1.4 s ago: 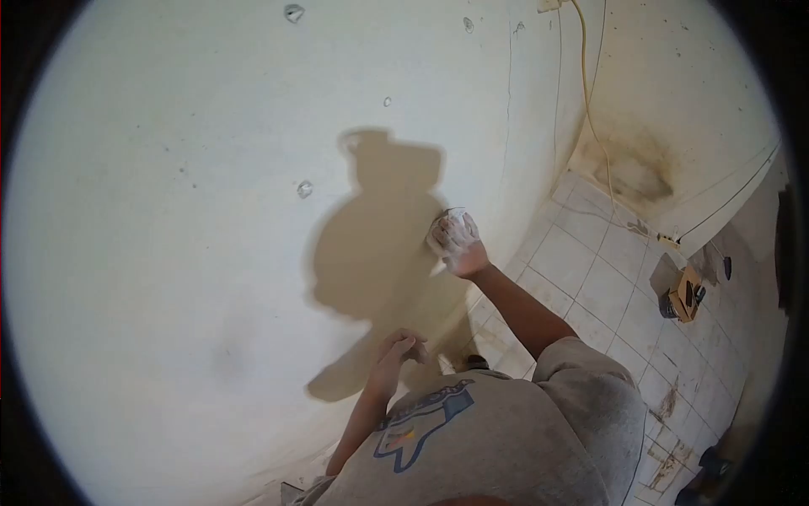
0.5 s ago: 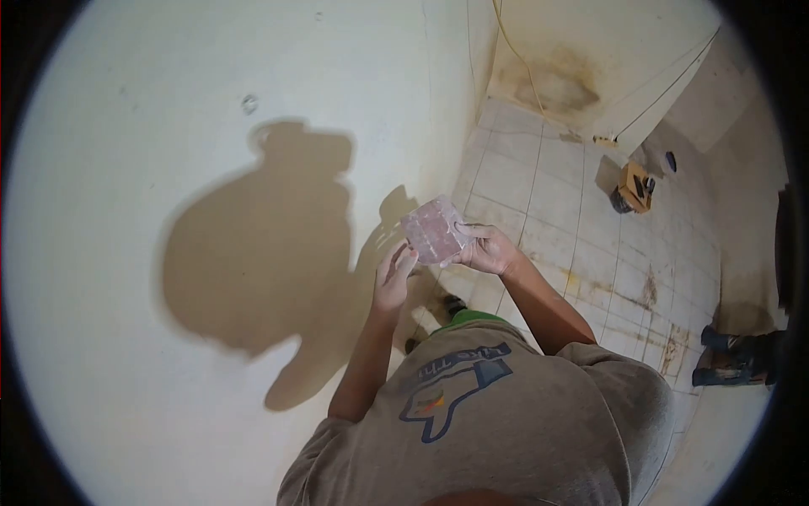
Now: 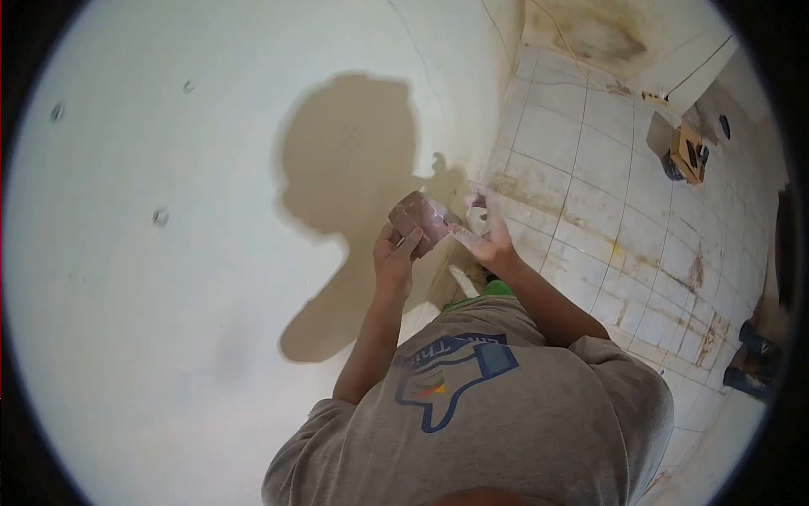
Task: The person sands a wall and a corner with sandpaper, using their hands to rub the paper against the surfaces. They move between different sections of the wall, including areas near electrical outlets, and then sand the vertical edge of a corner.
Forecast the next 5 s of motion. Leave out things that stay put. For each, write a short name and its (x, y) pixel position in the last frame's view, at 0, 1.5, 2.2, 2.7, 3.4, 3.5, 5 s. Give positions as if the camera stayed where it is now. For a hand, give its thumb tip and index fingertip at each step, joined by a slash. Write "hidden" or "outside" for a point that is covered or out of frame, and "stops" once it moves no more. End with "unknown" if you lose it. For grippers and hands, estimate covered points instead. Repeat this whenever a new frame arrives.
reddish-brown sandpaper: (418, 223) (433, 181) (458, 200) (480, 193) (448, 219) (441, 163) (390, 259)
left hand: (418, 229)/(412, 219) (436, 196)/(430, 187) (451, 204)/(444, 199) (469, 194)/(475, 193) (426, 237)/(439, 234) (385, 263)/(396, 261) (371, 246)/(393, 246)
right hand: (461, 225)/(473, 183) (461, 188)/(450, 172) (467, 208)/(463, 196) (491, 226)/(495, 169) (456, 230)/(457, 186) (443, 186)/(451, 145) (402, 277)/(380, 238)

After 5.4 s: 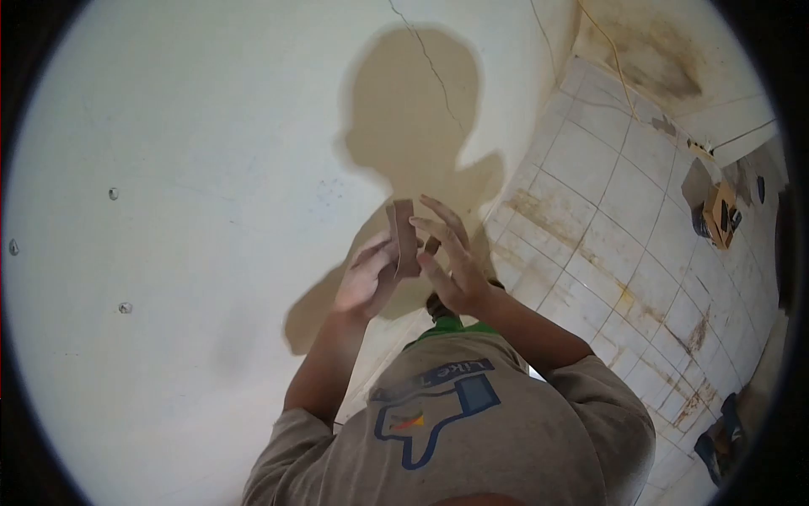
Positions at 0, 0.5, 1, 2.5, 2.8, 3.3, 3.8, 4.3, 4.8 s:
reddish-brown sandpaper: (403, 238) (425, 218) (428, 230) (442, 281) (454, 286) (465, 283) (464, 283) (469, 279) (468, 299)
left hand: (394, 245)/(412, 233) (414, 225)/(426, 216) (428, 234)/(431, 229) (436, 292)/(432, 267) (444, 297)/(441, 283) (454, 289)/(454, 277) (452, 279)/(452, 265) (446, 284)/(456, 272) (454, 296)/(456, 282)
right hand: (415, 259)/(417, 216) (431, 247)/(436, 205) (424, 269)/(438, 230) (446, 285)/(442, 250) (458, 291)/(456, 265) (470, 286)/(469, 261) (467, 284)/(471, 257) (462, 295)/(476, 240) (464, 325)/(461, 263)

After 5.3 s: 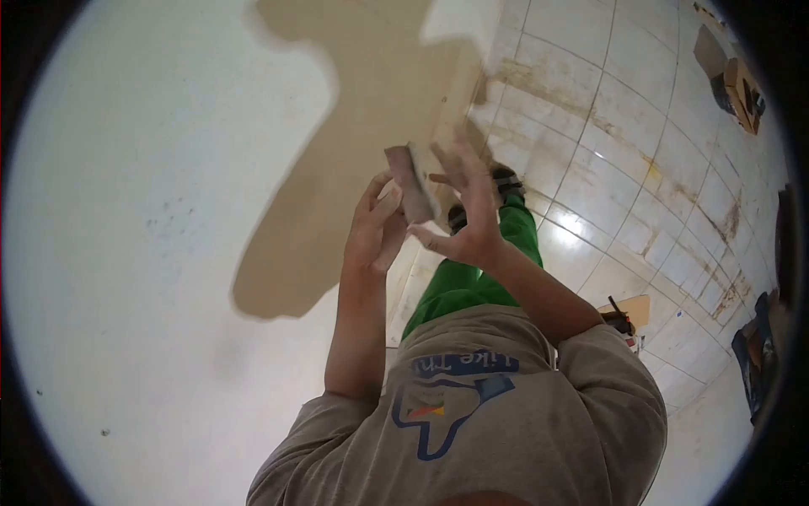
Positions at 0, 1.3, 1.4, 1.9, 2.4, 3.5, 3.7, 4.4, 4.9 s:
reddish-brown sandpaper: (410, 185) (374, 122) (391, 61) (359, 178) (397, 56) (358, 194) (359, 176) (373, 219) (366, 48)
left hand: (395, 187)/(401, 168) (348, 228)/(356, 217) (346, 227)/(353, 217) (342, 232)/(350, 230) (341, 243)/(349, 242) (305, 276)/(330, 266) (292, 286)/(315, 272) (298, 291)/(303, 265) (316, 290)/(315, 265)
right hand: (411, 232)/(440, 144) (363, 145)/(383, 103) (376, 83)/(399, 49) (352, 207)/(366, 163) (398, 56)/(411, 23) (358, 218)/(362, 182) (355, 200)/(366, 162) (373, 227)/(380, 201) (364, 43)/(384, 14)

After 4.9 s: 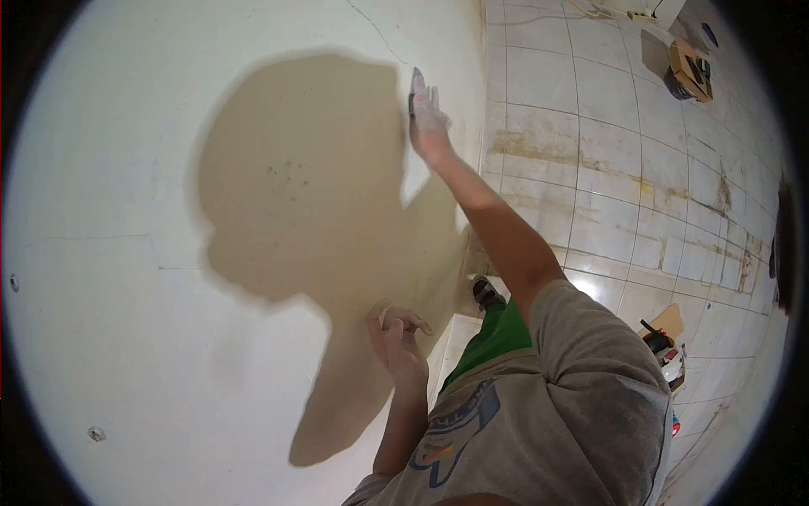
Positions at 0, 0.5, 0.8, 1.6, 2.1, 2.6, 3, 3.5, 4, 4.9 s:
reddish-brown sandpaper: (412, 106) (411, 215) (355, 91) (433, 145) (417, 239) (439, 102) (431, 232) (445, 117) (434, 165) (440, 207)
left hand: (395, 320)/(388, 300) (379, 340)/(390, 327) (389, 334)/(400, 324) (369, 339)/(396, 330) (423, 277)/(431, 274) (425, 233)/(424, 233) (444, 215)/(445, 214) (447, 210)/(450, 212) (440, 204)/(447, 207) (449, 192)/(460, 199)
right hand: (413, 100)/(422, 79) (418, 236)/(414, 200) (349, 116)/(353, 62) (432, 129)/(441, 114) (420, 260)/(425, 230) (437, 100)/(447, 78) (428, 252)/(433, 221) (444, 126)/(449, 106) (430, 171)/(435, 147) (433, 225)/(439, 200)

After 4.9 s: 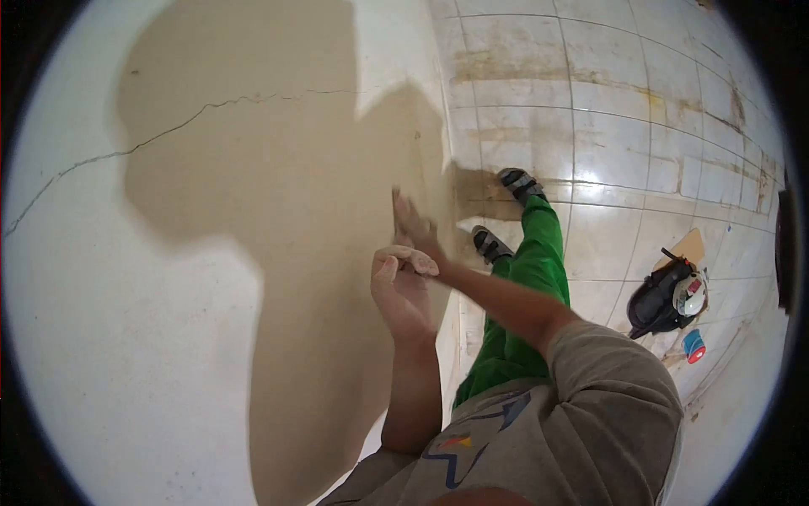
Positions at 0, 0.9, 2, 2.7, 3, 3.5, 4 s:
reddish-brown sandpaper: (397, 215) (395, 174) (355, 56) (398, 218) (334, 4) (361, 251) (196, 50)
left hand: (385, 262)/(405, 264) (378, 264)/(390, 258) (363, 274)/(375, 269) (342, 310)/(349, 298) (342, 341)/(350, 329) (354, 433)/(367, 413) (403, 499)/(394, 498)
right hand: (394, 242)/(392, 206) (396, 181)/(397, 146) (346, 50)/(348, 18) (396, 225)/(403, 182) (337, 2)/outside (361, 282)/(352, 237) (171, 45)/(184, 56)

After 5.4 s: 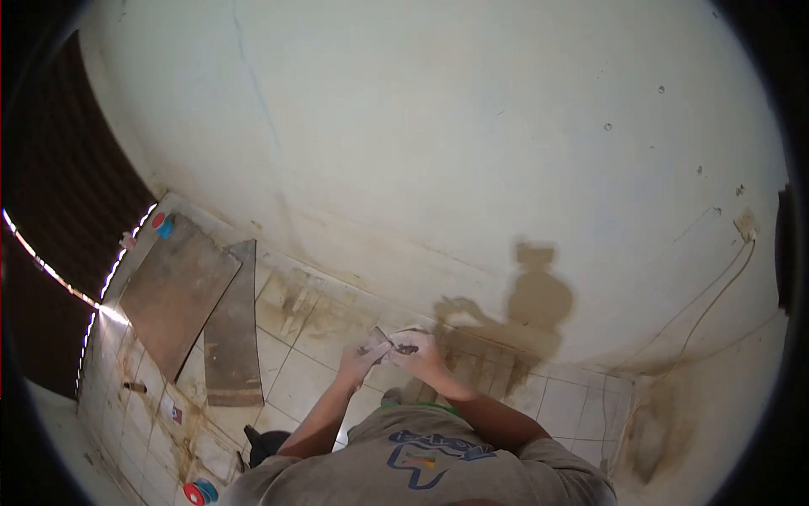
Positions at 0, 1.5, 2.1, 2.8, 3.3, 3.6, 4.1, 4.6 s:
reddish-brown sandpaper: (386, 340) (566, 370) (562, 367) (416, 245) (471, 257) (429, 242) (481, 261) (420, 228)
left hand: (386, 346)/(388, 345) (565, 367)/(564, 363) (571, 388)/(556, 354) (427, 245)/(402, 243) (481, 257)/(459, 256) (424, 241)/(408, 242) (494, 260)/(474, 259) (428, 229)/(407, 230)
right hand: (391, 348)/(391, 338) (571, 372)/(573, 363) (564, 365)/(565, 358) (505, 296)/(504, 289) (499, 296)/(494, 291) (501, 293)/(487, 279) (489, 281)/(478, 279) (486, 266)/(477, 265)

